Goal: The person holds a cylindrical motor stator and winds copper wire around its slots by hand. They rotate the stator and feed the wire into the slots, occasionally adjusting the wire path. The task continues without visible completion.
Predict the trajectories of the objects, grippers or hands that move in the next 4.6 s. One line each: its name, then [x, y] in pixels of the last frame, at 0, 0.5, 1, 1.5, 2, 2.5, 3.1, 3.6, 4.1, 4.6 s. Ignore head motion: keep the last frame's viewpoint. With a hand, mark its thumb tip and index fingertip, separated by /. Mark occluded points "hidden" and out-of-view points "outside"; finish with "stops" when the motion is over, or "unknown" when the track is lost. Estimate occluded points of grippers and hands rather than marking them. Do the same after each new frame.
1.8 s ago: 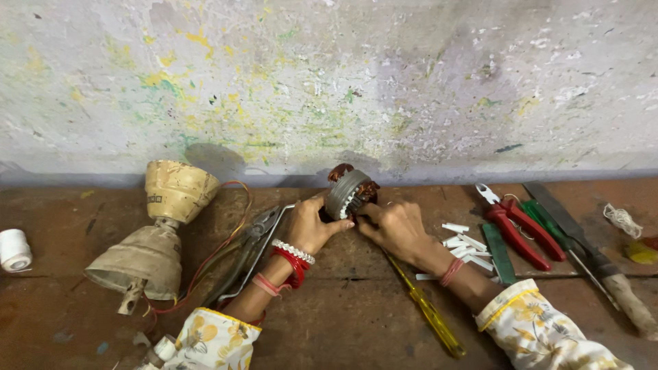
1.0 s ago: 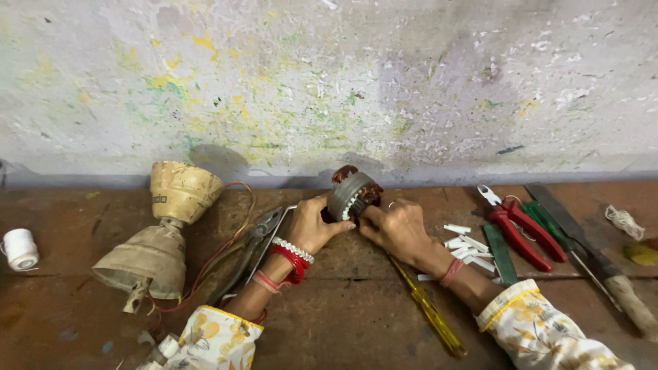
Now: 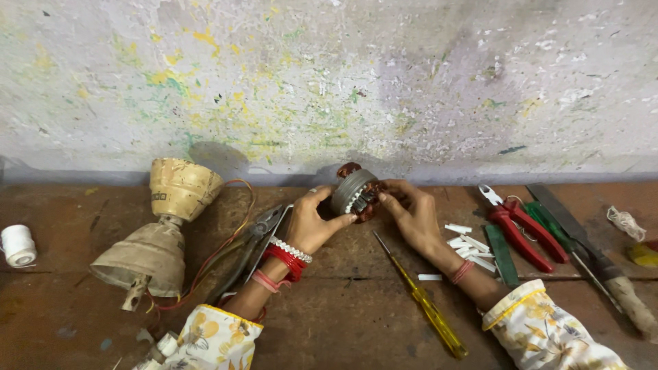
grey motor stator with copper windings: [356, 192] [357, 190] [350, 199] [353, 198] [356, 195] [349, 204] stops
left hand: [352, 218]/[331, 190] [343, 206]/[332, 186] [347, 207]/[337, 190] [334, 205]/[336, 189] [342, 202]/[337, 186] [339, 198]/[335, 184] [348, 217]/[336, 184] [343, 222]/[342, 189] [344, 220]/[334, 185] [347, 216]/[342, 193]
right hand: [383, 196]/[383, 182] [387, 197]/[386, 190] [384, 202]/[379, 189] [382, 197]/[380, 193] [384, 199]/[382, 189] [380, 210]/[376, 205] [401, 202]/[389, 197] [404, 201]/[395, 195] [385, 219]/[373, 217] [380, 229]/[367, 229]

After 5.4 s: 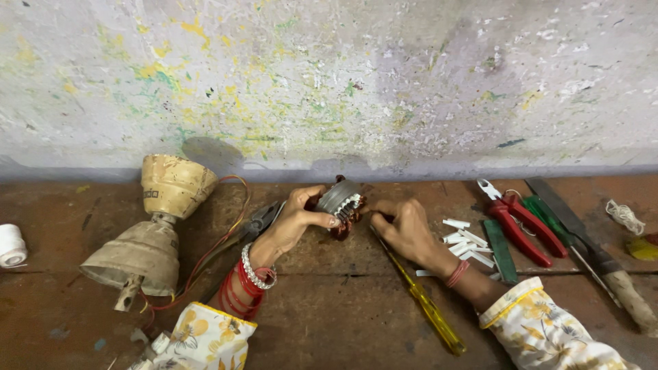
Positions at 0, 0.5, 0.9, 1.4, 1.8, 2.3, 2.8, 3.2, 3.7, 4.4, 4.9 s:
left hand: [333, 221]/[342, 200] [321, 213]/[336, 191] [339, 216]/[342, 198] [341, 216]/[345, 200] [343, 215]/[344, 194] [345, 213]/[345, 195] [346, 213]/[345, 198] [346, 212]/[345, 197] [347, 210]/[346, 197] [349, 209]/[349, 198] [341, 215]/[342, 199]
right hand: [381, 214]/[372, 209] [378, 210]/[374, 203] [380, 213]/[372, 207] [368, 214]/[369, 206] [368, 212]/[370, 200] [368, 214]/[367, 204] [371, 210]/[369, 204] [366, 212]/[370, 204] [373, 210]/[369, 205] [366, 209]/[366, 204] [361, 212]/[369, 204]

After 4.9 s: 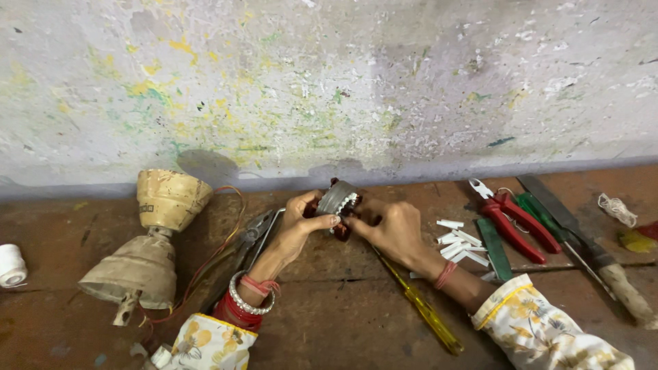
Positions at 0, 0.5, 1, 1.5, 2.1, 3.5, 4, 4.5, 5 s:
left hand: [335, 220]/[336, 204] [336, 219]/[337, 202] [338, 219]/[339, 202] [335, 217]/[329, 199] [338, 219]/[336, 200] [333, 220]/[329, 193] [335, 217]/[328, 188] stops
right hand: [355, 216]/[363, 208] [363, 216]/[364, 215] [354, 219]/[356, 212] [354, 225]/[362, 212] [363, 217]/[362, 214] [356, 224]/[354, 218] [371, 210]/[361, 212] [355, 227]/[357, 209] [388, 208]/[377, 211]

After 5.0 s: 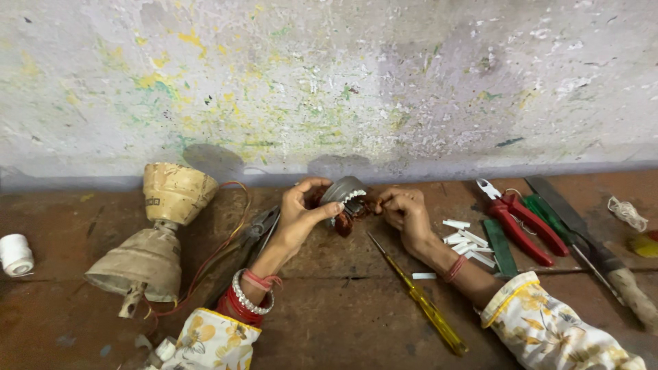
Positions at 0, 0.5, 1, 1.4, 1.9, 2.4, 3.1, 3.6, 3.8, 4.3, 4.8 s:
left hand: [339, 208]/[333, 184] [333, 199]/[328, 185] [329, 195]/[326, 187] [340, 201]/[331, 209] [343, 208]/[336, 178] [340, 223]/[335, 202] [348, 219]/[336, 183] [340, 222]/[334, 193] [340, 223]/[334, 196] [347, 220]/[340, 197] [345, 226]/[335, 201]
right hand: [392, 207]/[382, 209] [371, 235]/[366, 228] [377, 218]/[372, 210] [355, 230]/[372, 190] [384, 205]/[371, 178] [379, 227]/[367, 221] [358, 232]/[355, 219] [365, 246]/[362, 236] [361, 246]/[355, 227] [366, 242]/[364, 232] [370, 244]/[375, 234]

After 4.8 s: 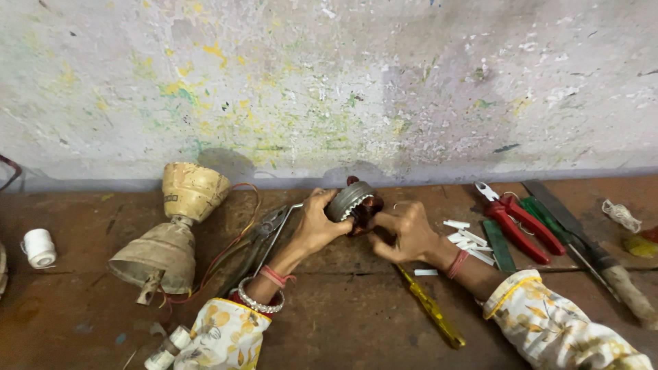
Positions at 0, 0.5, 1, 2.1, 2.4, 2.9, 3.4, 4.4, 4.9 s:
left hand: [348, 223]/[339, 199] [346, 222]/[339, 203] [351, 222]/[344, 199] [351, 214]/[341, 205] [351, 216]/[342, 205] [350, 219]/[341, 198] [349, 222]/[347, 207] [353, 217]/[354, 194] [345, 218]/[345, 195]
right hand: [372, 240]/[376, 231] [372, 233]/[374, 225] [360, 240]/[363, 215] [367, 223]/[376, 230] [368, 230]/[368, 229] [370, 230]/[368, 228] [363, 231]/[370, 224] [380, 196]/[380, 175] [383, 202]/[390, 203]

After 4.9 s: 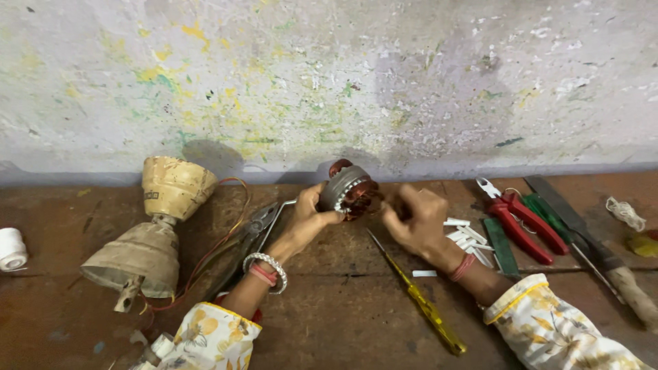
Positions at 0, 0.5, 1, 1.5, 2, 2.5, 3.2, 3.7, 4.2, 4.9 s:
right hand: [384, 201]/[391, 202] [365, 221]/[362, 207] [366, 214]/[371, 210] [374, 214]/[366, 205] [372, 213]/[369, 209] [367, 217]/[367, 205] [366, 208]/[363, 196] [366, 213]/[364, 202] [364, 207]/[362, 198] [368, 218]/[369, 201]

